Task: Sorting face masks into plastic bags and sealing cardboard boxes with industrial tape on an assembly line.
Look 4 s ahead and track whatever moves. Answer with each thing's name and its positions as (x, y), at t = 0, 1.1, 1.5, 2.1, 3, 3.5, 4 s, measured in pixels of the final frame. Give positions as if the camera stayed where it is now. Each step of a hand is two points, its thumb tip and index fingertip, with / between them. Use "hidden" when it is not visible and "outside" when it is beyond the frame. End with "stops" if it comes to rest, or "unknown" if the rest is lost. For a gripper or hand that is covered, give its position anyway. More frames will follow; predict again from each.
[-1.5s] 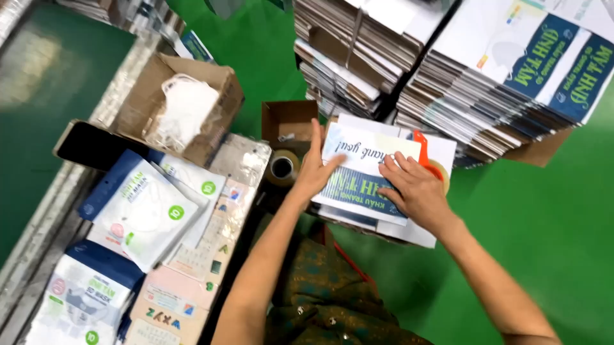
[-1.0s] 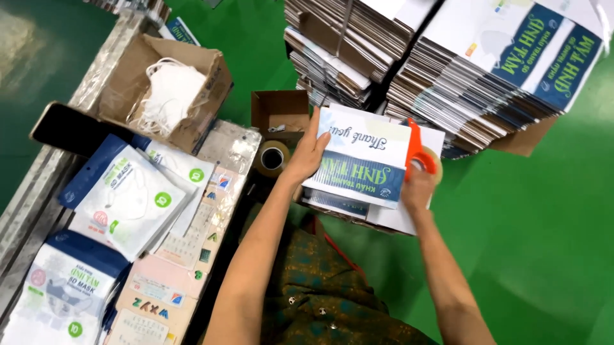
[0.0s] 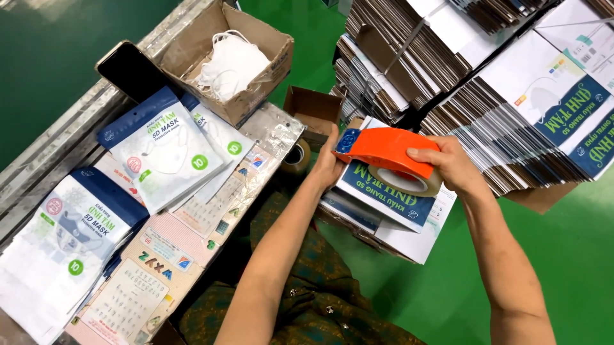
orange tape dispenser: (393, 156) (420, 164) (519, 242) (453, 176) hidden hidden hidden
white printed cardboard box: (386, 187) (390, 180) (412, 177) (430, 163) (408, 141) hidden hidden
left hand: (333, 127)/(356, 131) (349, 161)/(329, 132) (360, 170)/(362, 136) (377, 201)/(410, 158) (337, 196)/(328, 172) outside outside
right hand: (413, 152)/(404, 148) (453, 179)/(443, 168) (556, 255)/(543, 245) (433, 182)/(442, 170) (394, 181)/(401, 171) unknown

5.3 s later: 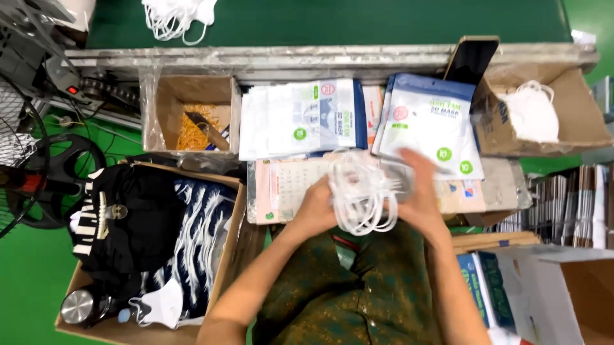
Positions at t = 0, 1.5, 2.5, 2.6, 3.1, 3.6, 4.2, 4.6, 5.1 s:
stack of white masks: (363, 190) (400, 133) (381, 155) (390, 156) hidden hidden hidden hidden hidden
white and blue mask bag: (317, 117) (312, 100) (379, 122) (383, 167) (365, 212) (389, 215) (421, 189) (434, 124) hidden
stack of filled mask bags: (427, 125) (427, 125) (427, 125) (427, 125) (427, 125) (427, 125) (427, 125) (421, 131) (456, 142)
left hand: (355, 200)/(353, 172) (348, 97)/(341, 95) (379, 144)/(367, 102) (377, 166)/(386, 137) (378, 198)/(375, 190) (384, 209)/(388, 196) (410, 143)/(403, 158) (418, 113)/(378, 94) (430, 151)/(422, 113)
right hand: (377, 191)/(404, 147) (384, 154)/(390, 140) (406, 165)/(396, 141) (391, 177)/(388, 167) (388, 212)/(384, 200) (403, 213)/(398, 201) (447, 181)/(486, 147) (442, 129)/(467, 127) (469, 165)/(512, 133)

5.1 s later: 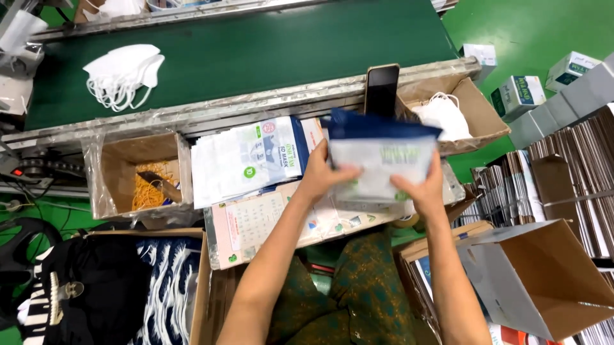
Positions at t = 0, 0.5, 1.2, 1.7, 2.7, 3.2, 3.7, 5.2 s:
white printed cardboard box: (539, 280) (539, 280) (567, 276) (579, 300) (544, 291) hidden hidden outside
stack of filled mask bags: (379, 161) (366, 196) outside (538, 299) (520, 308) stops
stack of white masks: (125, 71) (125, 71) (125, 71) (125, 71) (125, 71) (125, 71) (177, 49) (350, 227)
left hand: (358, 175)/(345, 144) (350, 235)/(307, 166) (505, 295)/(543, 263) (503, 301)/(505, 302) (502, 317)/(549, 294) (310, 118)/(285, 70) (185, 69)/(181, 61) (350, 235)/(334, 209)
right hand: (395, 178)/(419, 143) (368, 222)/(389, 181) (587, 305)/outside (512, 299)/(501, 288) (572, 202)/(575, 201) (483, 192)/(501, 190) (484, 155)/(511, 121) (357, 232)/(366, 194)

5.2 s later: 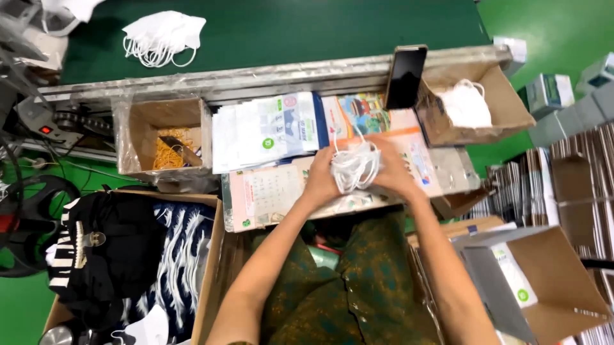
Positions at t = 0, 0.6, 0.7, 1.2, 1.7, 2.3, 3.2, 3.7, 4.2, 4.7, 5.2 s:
stack of white masks: (355, 166) (353, 172) (358, 168) (388, 133) (369, 141) (339, 154) hidden hidden hidden hidden hidden
white and blue mask bag: (280, 127) (280, 127) (280, 127) (271, 119) (292, 118) (338, 175) (383, 158) (389, 125) (404, 120) (397, 105) (397, 105)
stack of white masks: (465, 105) (465, 105) (465, 105) (465, 105) (465, 105) (465, 105) (465, 105) (465, 105) (453, 109) (482, 64) (368, 122)
left hand: (354, 176)/(342, 149) (352, 182)/(349, 149) (358, 186)/(363, 167) (318, 103)/(307, 97) (321, 113)/(317, 118) (351, 155)/(343, 120) (389, 160)/(389, 156) (373, 98)/(371, 99) (376, 95)/(355, 84) (392, 112)/(382, 87) (353, 122)/(361, 113)
right hand: (361, 177)/(373, 142) (350, 176)/(357, 146) (352, 177)/(359, 142) (373, 149)/(383, 133) (360, 157)/(365, 138) (361, 163)/(359, 151) (405, 160)/(409, 151) (479, 93)/(496, 86) (454, 116)/(487, 98) (483, 74)/(521, 39) (399, 122)/(418, 87)

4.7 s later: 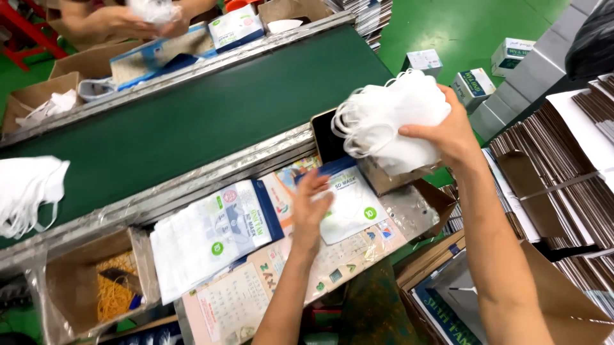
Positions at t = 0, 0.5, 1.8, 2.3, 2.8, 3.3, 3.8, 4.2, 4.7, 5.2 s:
stack of white masks: (395, 120) (301, 217) (318, 216) (295, 228) (303, 231) (301, 236) (274, 250) (284, 299) (291, 310) (246, 286)
small stack of white masks: hidden hidden hidden (409, 125) (390, 146) (392, 143) (373, 158) stops
left hand: (327, 196)/(309, 170) (290, 220)/(299, 200) (284, 223)/(299, 204) (295, 237)/(289, 218) (307, 237)/(302, 221) (298, 249)/(299, 229) (290, 277)/(279, 250) (286, 312)/(266, 288) (287, 315)/(279, 291) (218, 276)/(245, 253)
right hand: (398, 135)/(420, 90) (329, 225)/(338, 175) (368, 208)/(402, 185) (421, 107)/(425, 79) (401, 170)/(412, 151) (399, 141)/(406, 128) (290, 269)/(285, 226) (297, 299)/(295, 274) (287, 302)/(274, 259) (294, 313)/(299, 251)

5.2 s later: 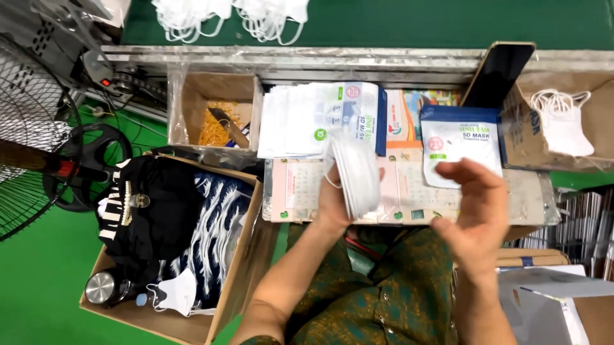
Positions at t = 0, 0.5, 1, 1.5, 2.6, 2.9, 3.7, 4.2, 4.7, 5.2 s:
stack of white masks: (355, 177) (393, 183) (408, 181) (412, 178) (416, 168) (400, 175) (466, 162) (439, 141) (415, 148) hidden
single white mask: hidden hidden hidden hidden (608, 81) (410, 173) hidden hidden hidden hidden
white and blue mask bag: (331, 117) (331, 117) (331, 117) (331, 117) (331, 117) (331, 117) (330, 129) (352, 129) (416, 161) (424, 183)
left hand: (337, 156)/(365, 150) (367, 155)/(408, 153) (378, 156)/(411, 154) (385, 154)/(418, 152) (393, 167)/(402, 154) (400, 190)/(402, 166) (399, 135)/(393, 124) (380, 131)/(378, 133) (415, 151)/(408, 105) (444, 183)/(446, 165)
right hand: (429, 213)/(465, 162) (402, 197)/(433, 154) (438, 185)/(446, 165) (414, 196)/(444, 160) outside (416, 181)/(419, 163) (428, 178)/(438, 161) (419, 159)/(427, 141) (431, 160)/(423, 140) (463, 192)/(459, 179)

